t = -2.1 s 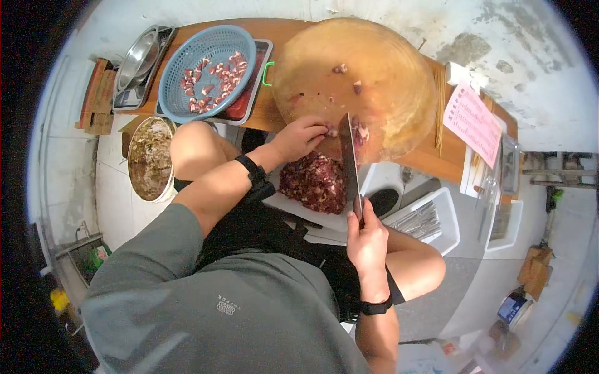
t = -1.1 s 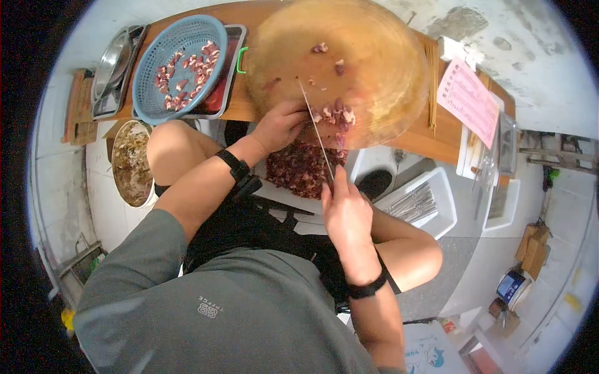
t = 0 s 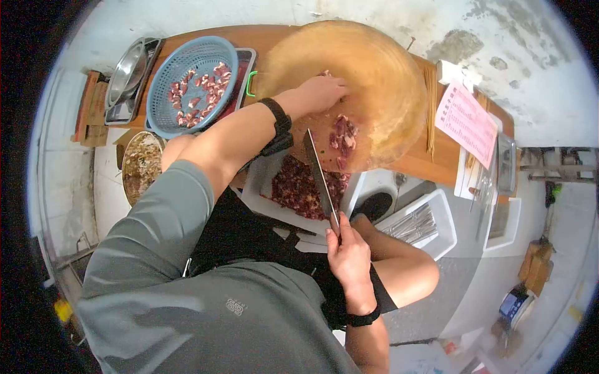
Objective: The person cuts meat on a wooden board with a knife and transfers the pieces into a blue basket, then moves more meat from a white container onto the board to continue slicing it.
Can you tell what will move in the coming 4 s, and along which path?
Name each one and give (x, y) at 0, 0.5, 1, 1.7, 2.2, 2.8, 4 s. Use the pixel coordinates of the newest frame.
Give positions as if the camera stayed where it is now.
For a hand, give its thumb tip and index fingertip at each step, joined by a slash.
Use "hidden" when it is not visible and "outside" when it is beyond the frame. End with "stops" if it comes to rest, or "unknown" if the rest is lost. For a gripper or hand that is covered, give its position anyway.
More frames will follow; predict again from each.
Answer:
steel cleaver: (320, 180) (333, 176) (319, 183) (311, 151) (328, 170) (341, 171) (317, 178)
dark red meat chunk: (343, 96) (307, 149) (305, 148) (307, 151) (306, 144) hidden hidden
fatty meat chunk: (325, 74) (325, 74) (325, 74) (325, 74) (325, 74) (323, 110) (305, 147)
left hand: (336, 98)/(346, 91) (296, 152)/(303, 147) (297, 153)/(304, 147) (296, 153)/(303, 147) (304, 102)/(312, 96) (317, 108)/(323, 102) (297, 153)/(302, 147)
right hand: (330, 231)/(342, 212) (339, 228)/(352, 212) (327, 234)/(340, 215) (318, 197)/(330, 182) (337, 224)/(347, 206) (344, 223)/(355, 209) (324, 228)/(338, 210)

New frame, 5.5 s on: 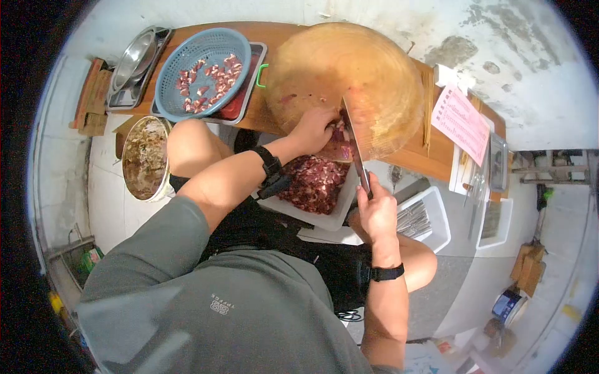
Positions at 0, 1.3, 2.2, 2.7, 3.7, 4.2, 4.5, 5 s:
steel cleaver: (355, 145) (342, 168) (342, 159) (341, 158) (346, 160) (348, 164) (350, 161) (354, 158)
handful of raw meat chunks: hidden (217, 82) (233, 77) (236, 80) (331, 98) (334, 105) stops
handful of raw meat chunks: hidden hidden hidden hidden hidden (180, 75) (196, 64) (192, 77)
left hand: (331, 127)/(338, 119) (222, 57)/(218, 53) (243, 83)/(246, 84) (244, 75)/(246, 81) (334, 104)/(333, 98) (259, 49)/(256, 48) (195, 72)/(198, 65) (192, 82)/(196, 74)
right hand: (360, 187)/(370, 173) (351, 216)/(358, 202) (346, 207)/(349, 198) (342, 207)/(347, 197) (347, 210)/(354, 200) (350, 210)/(355, 198) stops

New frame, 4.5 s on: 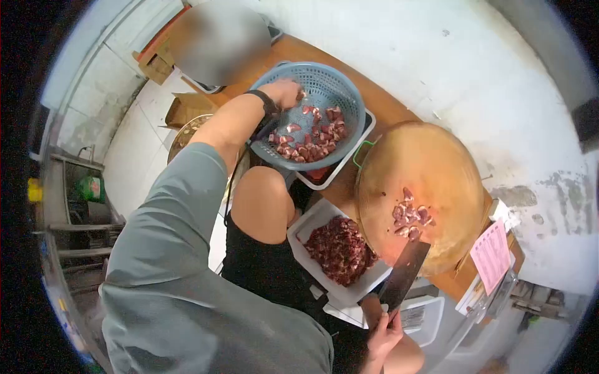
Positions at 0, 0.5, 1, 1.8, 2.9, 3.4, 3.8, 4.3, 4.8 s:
steel cleaver: (403, 276) (405, 272) (403, 272) (403, 271) (396, 277) (398, 280) (398, 287) (392, 286) (392, 285)
handful of raw meat chunks: (299, 95) (289, 106) (292, 146) (306, 151) (401, 190) (396, 184) (391, 190) stops
small chunk of raw meat: hidden hidden hidden hidden hidden hidden (398, 241) (391, 252) (388, 252)
left hand: (293, 102)/(298, 95) (286, 111)/(292, 103) (299, 152)/(288, 147) (314, 160)/(310, 160) (398, 197)/(403, 190) (406, 229)/(407, 223) (390, 246)/(393, 242) (381, 254)/(391, 252) (379, 253)/(387, 251)
right hand: (385, 313)/(393, 303) (387, 311)/(392, 304) (384, 308)/(388, 301) (384, 308)/(388, 301) (376, 319)/(387, 310) (378, 317)/(389, 307) (376, 325)/(386, 316) (373, 325)/(390, 313) (373, 326)/(391, 313)

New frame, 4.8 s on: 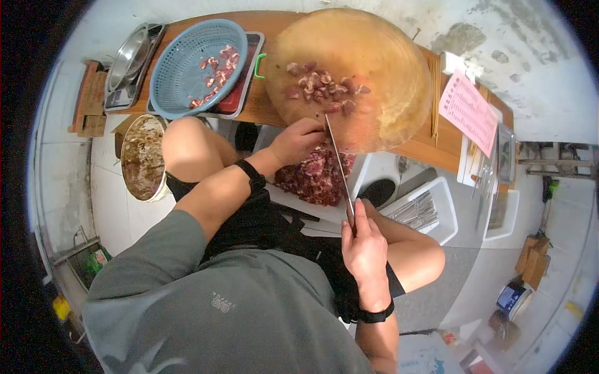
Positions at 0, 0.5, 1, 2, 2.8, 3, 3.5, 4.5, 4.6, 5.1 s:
steel cleaver: (341, 165) (336, 161) (326, 138) (343, 169) (358, 173) (350, 176) (355, 181) (339, 167) (340, 165) (336, 149)
small chunk of raw meat: hidden hidden hidden hidden hidden hidden (332, 99) (328, 135) stops
left hand: (319, 143)/(325, 136) (318, 145)/(324, 139) (317, 142)/(327, 137) (322, 145)/(324, 135) (332, 133)/(336, 128) (331, 143)/(336, 137) (334, 108)/(335, 101) (323, 139)/(331, 135) stops
right hand: (346, 224)/(359, 199) (345, 219)/(356, 194) (333, 196)/(345, 171) (345, 223)/(360, 201) (358, 226)/(371, 207) (353, 229)/(366, 210) (361, 237)/(374, 217) (349, 223)/(360, 199) (349, 221)/(360, 199) (344, 201)/(354, 179)

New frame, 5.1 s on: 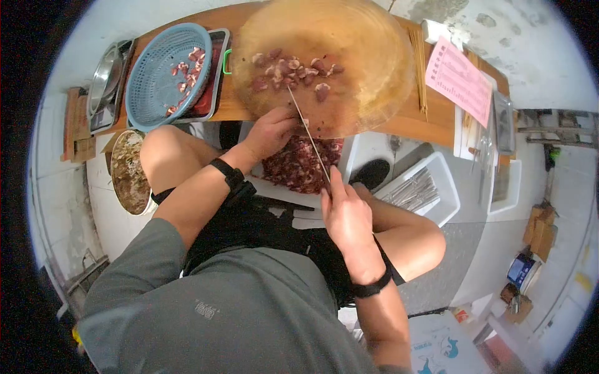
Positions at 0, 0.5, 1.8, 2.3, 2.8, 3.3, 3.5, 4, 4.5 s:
steel cleaver: (310, 137) (334, 144) (337, 154) (330, 151) (320, 148) (317, 144) (316, 140) (317, 129) (311, 144)
small chunk of raw meat: (322, 92) (322, 92) (318, 94) (315, 111) (314, 112) (314, 113) (313, 114) (312, 115) hidden
left hand: (294, 128)/(304, 121) (298, 124)/(300, 118) (305, 102)/(316, 93) (303, 125)/(313, 114) (307, 123)/(314, 114) (308, 123)/(315, 112) (306, 124)/(316, 112) (304, 122)/(311, 114) (288, 90)/(286, 81)
right hand: (325, 192)/(334, 166) (337, 201)/(353, 178) (342, 211)/(356, 191) (338, 209)/(351, 186) (320, 214)/(340, 185) (315, 211)/(333, 184) (314, 206)/(332, 179) (315, 191)/(333, 166) (320, 204)/(334, 176)

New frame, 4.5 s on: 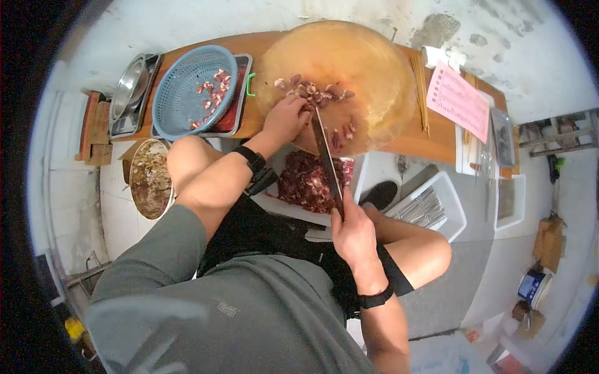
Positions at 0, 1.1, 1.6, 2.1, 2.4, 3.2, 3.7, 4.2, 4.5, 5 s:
steel cleaver: (327, 156) (338, 159) (345, 152) (338, 156) (337, 154) (335, 153) (329, 155) (341, 159) (334, 159) (330, 161)
small chunk of raw meat: (308, 106) (326, 133) (327, 131) (329, 131) (329, 130) (324, 137) hidden hidden hidden hidden
small chunk of raw meat: hidden hidden hidden hidden hidden hidden (295, 99) (314, 124) (316, 131) (317, 132)
left hand: (306, 111)/(305, 104) (314, 138)/(321, 131) (317, 137)/(326, 129) (319, 139)/(324, 133) (321, 138)/(326, 131) (320, 143)/(323, 136) (293, 109)/(298, 103) (305, 130)/(309, 124) (311, 142)/(317, 133) (311, 140)/(318, 134)
right hand: (334, 210)/(347, 185) (346, 212)/(358, 190) (348, 207)/(362, 185) (340, 212)/(355, 189) (339, 207)/(354, 185) (336, 204)/(353, 181) (342, 210)/(353, 187) (347, 210)/(360, 191) (342, 210)/(355, 189) (342, 214)/(351, 190)

